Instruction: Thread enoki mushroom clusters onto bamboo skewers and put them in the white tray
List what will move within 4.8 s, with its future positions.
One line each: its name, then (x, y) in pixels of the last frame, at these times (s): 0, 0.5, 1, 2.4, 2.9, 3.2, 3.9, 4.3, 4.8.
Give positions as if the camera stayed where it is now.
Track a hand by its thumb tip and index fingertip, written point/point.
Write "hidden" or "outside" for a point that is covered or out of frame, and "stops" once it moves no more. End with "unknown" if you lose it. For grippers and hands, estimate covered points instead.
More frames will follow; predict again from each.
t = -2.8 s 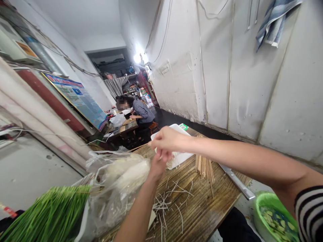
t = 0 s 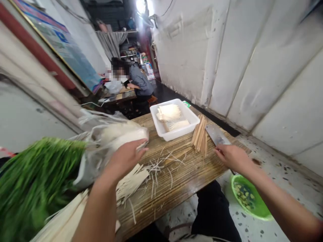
bamboo skewer: hidden hidden hidden hidden hidden hidden (166, 175) (158, 167) (168, 157)
enoki mushroom cluster: (137, 177) (137, 177) (137, 177) (143, 176) (143, 179) (140, 177) (121, 180) (111, 182) (108, 182)
left hand: (146, 147)/(146, 139) (142, 184)/(144, 175) (144, 184)/(145, 175) (146, 177)/(146, 171) (146, 180)/(148, 176) (143, 180)/(144, 177) (128, 169)/(128, 167) (119, 167)/(119, 163) (115, 163)/(116, 163)
right hand: (216, 149)/(219, 152) (204, 154)/(209, 158) (202, 157)/(204, 157) (195, 167)/(193, 168) (192, 179)/(191, 180) (188, 185)/(186, 187) (177, 181)/(168, 178) (171, 172)/(159, 168) (174, 161)/(168, 159)

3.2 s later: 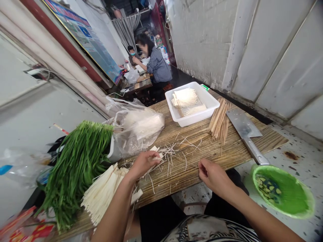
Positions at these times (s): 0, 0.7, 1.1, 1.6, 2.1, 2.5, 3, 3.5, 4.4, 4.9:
bamboo skewer: hidden (181, 158) (173, 150) (183, 140) (193, 167) (178, 152) (178, 151) (178, 151) (179, 149) (178, 148)
enoki mushroom cluster: (157, 157) (140, 157) (131, 158) (128, 157) (130, 157) (138, 158) (140, 158) (137, 158) (145, 158) (146, 160)
left hand: (160, 160)/(161, 158) (146, 149)/(147, 148) (138, 146)/(138, 144) (134, 143)/(136, 143) (139, 143)/(139, 141) (144, 145)/(144, 144) (145, 146)/(145, 144) (144, 146)/(145, 144) (154, 145)/(154, 143) (157, 147)/(158, 145)
right hand: (203, 170)/(201, 172) (192, 165)/(183, 161) (185, 156)/(174, 151) (189, 145)/(183, 143) (186, 156)/(183, 157) (194, 159)/(177, 151) (195, 157)/(180, 151) (194, 156)/(180, 150) (200, 157)/(185, 150) (196, 155)/(183, 149)

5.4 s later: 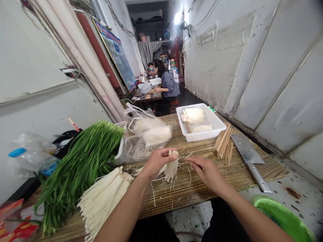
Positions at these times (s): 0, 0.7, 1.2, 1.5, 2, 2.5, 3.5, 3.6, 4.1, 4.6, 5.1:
bamboo skewer: (186, 158) (187, 158) (191, 159) (191, 159) (192, 160) (196, 156) (194, 157) stops
enoki mushroom cluster: (172, 165) (177, 161) (178, 164) (177, 167) (180, 169) (187, 164) (189, 166) (189, 166) (188, 168) stops
small enoki mushroom cluster: hidden (167, 151) (168, 158) (168, 158) (170, 160) (173, 162) (176, 164) (176, 165) (178, 160) stops
left hand: (178, 157)/(177, 150) (171, 150)/(173, 149) (180, 156)/(181, 153) (181, 157)/(182, 154) (184, 160)/(185, 158) (184, 156)/(184, 152) (179, 157)/(181, 156) (179, 157)/(180, 154) (180, 154)/(180, 154) stops
right hand: (191, 163)/(184, 160) (196, 163)/(188, 160) (198, 164)/(190, 161) (200, 165)/(191, 162) (199, 165)/(191, 163) (197, 159)/(190, 155) (197, 161)/(190, 157) (197, 161)/(189, 157) (195, 163)/(187, 161) stops

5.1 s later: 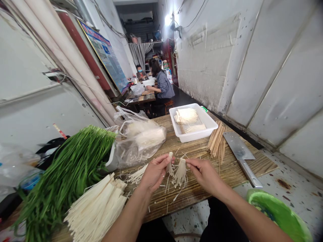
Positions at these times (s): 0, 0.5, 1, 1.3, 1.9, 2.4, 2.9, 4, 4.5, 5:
bamboo skewer: (186, 160) (185, 160) (198, 156) (197, 159) (193, 161) (189, 162) (180, 160) stops
enoki mushroom cluster: (181, 171) (180, 170) (191, 162) (191, 165) (187, 167) (185, 170) (177, 167) (175, 168) (176, 167) (178, 169)
small enoki mushroom cluster: (170, 163) (176, 170) (185, 164) (185, 166) (182, 169) (180, 170) (173, 167) (171, 168) (173, 168) (174, 169)
enoki mushroom cluster: hidden hidden (155, 173) (156, 171) (156, 171) (152, 167) (159, 160) (160, 165) stops
left hand: (172, 157)/(173, 155) (180, 162)/(181, 160) (153, 164)/(156, 162) (159, 172)/(160, 168) (159, 173)/(159, 173) (157, 158)/(158, 158) (160, 153)/(162, 153) (163, 156)/(165, 158) stops
right hand: (188, 164)/(179, 164) (187, 164)/(179, 159) (199, 162)/(193, 155) (199, 164)/(192, 158) (194, 166)/(187, 161) (190, 166)/(182, 161) (182, 162)/(172, 161) (181, 163)/(170, 162) (182, 163)/(173, 165) (182, 164)/(175, 165)

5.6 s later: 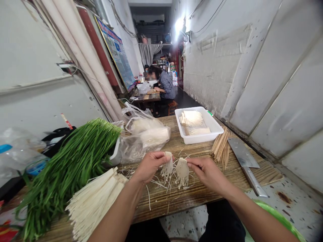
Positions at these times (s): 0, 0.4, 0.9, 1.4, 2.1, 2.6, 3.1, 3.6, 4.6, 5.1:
bamboo skewer: (187, 161) (187, 161) (187, 161) (187, 163) (197, 159) (197, 163) (188, 162) (179, 161) (181, 161) (183, 161)
enoki mushroom cluster: (183, 171) (182, 171) (183, 173) (183, 172) (191, 163) (191, 167) (184, 170) (175, 170) (176, 170) (178, 171)
small enoki mushroom cluster: (179, 171) (178, 171) (179, 173) (180, 172) (187, 163) (188, 167) (181, 169) (172, 169) (173, 169) (175, 170)
enoki mushroom cluster: (168, 165) (169, 167) (175, 171) (177, 170) (182, 160) (184, 164) (177, 166) (168, 166) (169, 166) (171, 166)
enoki mushroom cluster: (157, 163) (157, 163) (157, 163) (157, 163) (157, 163) (157, 163) (153, 164) (165, 164) (167, 163) (171, 165)
left hand: (172, 158)/(174, 159) (174, 159)/(175, 158) (179, 162)/(181, 159) (178, 164)/(179, 159) (148, 159)/(147, 162) (156, 162)/(155, 162) (156, 157)/(155, 157) (160, 155)/(161, 156) (165, 155)/(166, 154) (168, 156)/(169, 154)
right hand: (188, 164)/(179, 165) (189, 164)/(180, 165) (187, 163)/(180, 167) (189, 167)/(179, 163) (200, 166)/(192, 158) (200, 168)/(193, 161) (190, 167)/(182, 162) (181, 164)/(171, 162) (183, 163)/(175, 165) (185, 163)/(177, 167)

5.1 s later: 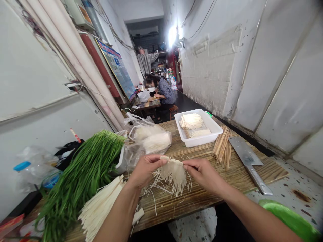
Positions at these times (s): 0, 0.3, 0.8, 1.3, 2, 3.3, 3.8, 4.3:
bamboo skewer: (183, 164) (185, 164) (183, 166) (185, 167) (205, 171) (190, 171) (198, 165) (194, 180)
enoki mushroom cluster: (179, 175) (180, 176) (179, 179) (172, 169) (196, 160) (186, 166) (188, 165) (194, 167)
small enoki mushroom cluster: (176, 173) (177, 176) (177, 180) (170, 168) (194, 157) (184, 163) (186, 162) (193, 165)
enoki mushroom cluster: (172, 170) (173, 172) (173, 178) (168, 166) (192, 155) (182, 161) (183, 159) (190, 164)
enoki mushroom cluster: (165, 168) (167, 170) (169, 176) (164, 164) (189, 152) (180, 158) (180, 157) (188, 163)
left hand: (168, 161)/(169, 159) (171, 164)/(172, 160) (174, 168)/(176, 163) (165, 158)/(167, 152) (182, 162)/(181, 157) (179, 163)/(179, 159) (172, 157)/(165, 139) (185, 187)/(186, 169)
right hand: (185, 167)/(178, 171) (185, 167)/(178, 170) (183, 168)/(178, 172) (192, 170)/(188, 174) (211, 181)/(205, 177) (193, 177)/(185, 174) (205, 165)/(198, 165) (198, 185)/(197, 186)

